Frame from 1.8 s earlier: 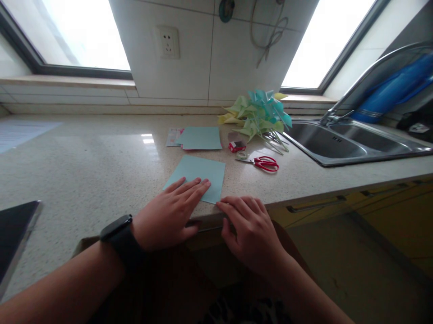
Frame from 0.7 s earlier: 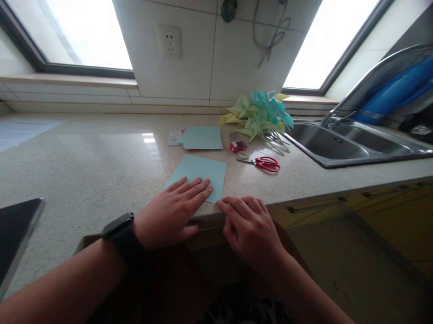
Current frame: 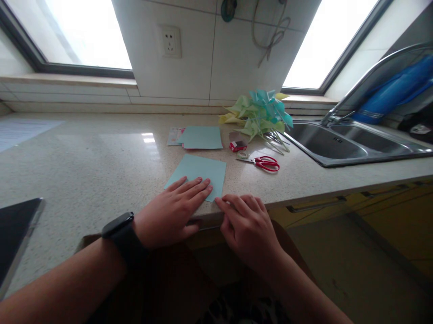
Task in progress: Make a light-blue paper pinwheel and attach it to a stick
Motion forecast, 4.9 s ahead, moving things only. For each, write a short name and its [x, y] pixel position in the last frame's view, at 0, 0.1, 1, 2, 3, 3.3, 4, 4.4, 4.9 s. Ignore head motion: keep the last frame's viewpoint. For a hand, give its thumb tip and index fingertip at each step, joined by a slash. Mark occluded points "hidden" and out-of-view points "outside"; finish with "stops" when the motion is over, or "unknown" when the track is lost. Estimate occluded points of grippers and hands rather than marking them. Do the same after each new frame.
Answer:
right hand: [226, 215]/[215, 200] [229, 217]/[217, 204] [229, 216]/[216, 204] [228, 215]/[215, 200] [221, 216]/[212, 193] [218, 217]/[210, 190] [216, 219]/[208, 187] [212, 220]/[207, 187] [215, 219]/[207, 184]

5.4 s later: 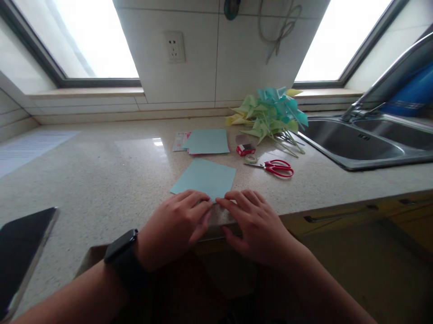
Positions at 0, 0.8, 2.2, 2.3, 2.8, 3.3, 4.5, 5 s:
left hand: [208, 214]/[216, 207] [202, 226]/[219, 218] [208, 222]/[216, 216] stops
right hand: [226, 226]/[217, 203] [232, 230]/[222, 219] [240, 229]/[224, 225] [240, 229]/[224, 227] [238, 227]/[221, 220] [240, 229]/[224, 228] [242, 229]/[226, 227] [241, 226]/[223, 223]

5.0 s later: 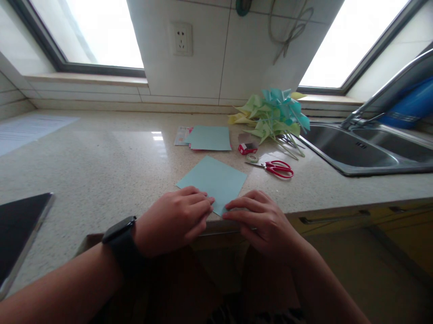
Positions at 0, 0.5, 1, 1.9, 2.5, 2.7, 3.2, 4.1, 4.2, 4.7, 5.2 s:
light-blue square paper sheet: [212, 182] [212, 182] [213, 181] [213, 179] [213, 179] [213, 179] [212, 179] [236, 184] [239, 185] [244, 185] [236, 183]
left hand: [208, 218]/[216, 213] [207, 218]/[214, 212] [204, 227]/[223, 219] [207, 226]/[223, 216] [207, 224]/[222, 211] [209, 222]/[223, 206] [210, 221]/[221, 211] [214, 228]/[230, 208] [215, 227]/[230, 208] [223, 223]/[232, 206] [223, 219]/[229, 208]
right hand: [240, 223]/[223, 218] [241, 223]/[222, 215] [240, 223]/[223, 214] [239, 223]/[222, 212] [237, 222]/[221, 206] [235, 222]/[222, 203] [237, 222]/[222, 201] [253, 214]/[240, 202] [260, 202]/[247, 190] [234, 172]/[222, 163] [225, 187]/[213, 168]

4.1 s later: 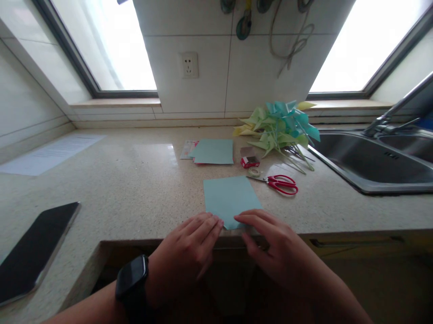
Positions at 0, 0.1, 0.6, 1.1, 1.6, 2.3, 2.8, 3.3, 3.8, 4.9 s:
left hand: [208, 244]/[225, 225] [209, 243]/[225, 224] [216, 240]/[227, 223] [216, 236]/[223, 224] [210, 224]/[217, 215] [198, 222]/[210, 213] [197, 222]/[208, 214] [200, 220]/[210, 214] [202, 219]/[209, 214] [194, 222]/[208, 212]
right hand: [245, 234]/[232, 220] [253, 221]/[241, 207] [230, 188]/[219, 179] [222, 203]/[212, 182] [225, 204]/[213, 192] [227, 205]/[215, 190] [227, 205]/[215, 191] [227, 204]/[215, 190] [229, 220]/[215, 217] [227, 203]/[221, 205]

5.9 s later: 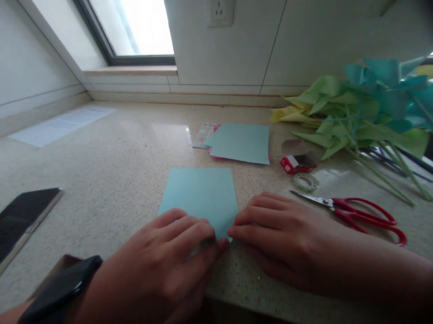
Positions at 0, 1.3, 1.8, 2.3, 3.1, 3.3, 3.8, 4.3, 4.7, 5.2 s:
light-blue square paper sheet: [198, 205] [187, 206] stops
left hand: [205, 267]/[222, 253] [225, 298]/[236, 238] [227, 299]/[237, 240] [223, 300]/[235, 243] [222, 303]/[234, 243] [220, 298]/[234, 242] [221, 294]/[234, 246] [221, 296]/[223, 254] [218, 300]/[217, 241] [217, 294]/[227, 234]
right hand: [248, 248]/[231, 242] [253, 245]/[244, 246] [252, 246]/[241, 246] [249, 243]/[230, 234] [255, 242]/[244, 245] [252, 243]/[239, 242] [249, 245]/[229, 234] [249, 285]/[222, 227] [248, 294]/[217, 220] [254, 321]/[214, 214]

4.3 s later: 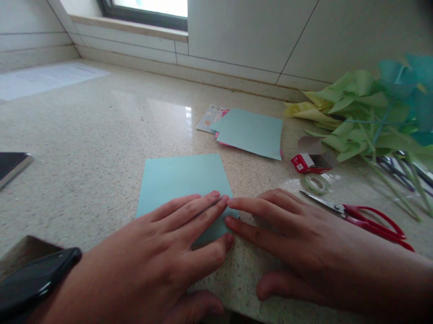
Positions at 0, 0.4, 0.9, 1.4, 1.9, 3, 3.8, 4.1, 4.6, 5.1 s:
left hand: [218, 299]/[223, 251] [214, 303]/[219, 237] [215, 297]/[233, 232] [219, 279]/[227, 239] [213, 272]/[225, 234] [216, 266]/[226, 236] [215, 265]/[224, 245] [215, 268]/[223, 245] [216, 266]/[241, 236] [217, 267]/[233, 238]
right hand: [253, 290]/[227, 222] [252, 301]/[222, 214] outside/[220, 208] [254, 278]/[222, 212] [249, 241]/[231, 232] [256, 242]/[242, 238] [250, 256]/[226, 226] [250, 290]/[220, 213] [255, 307]/[218, 215] [258, 263]/[231, 220]

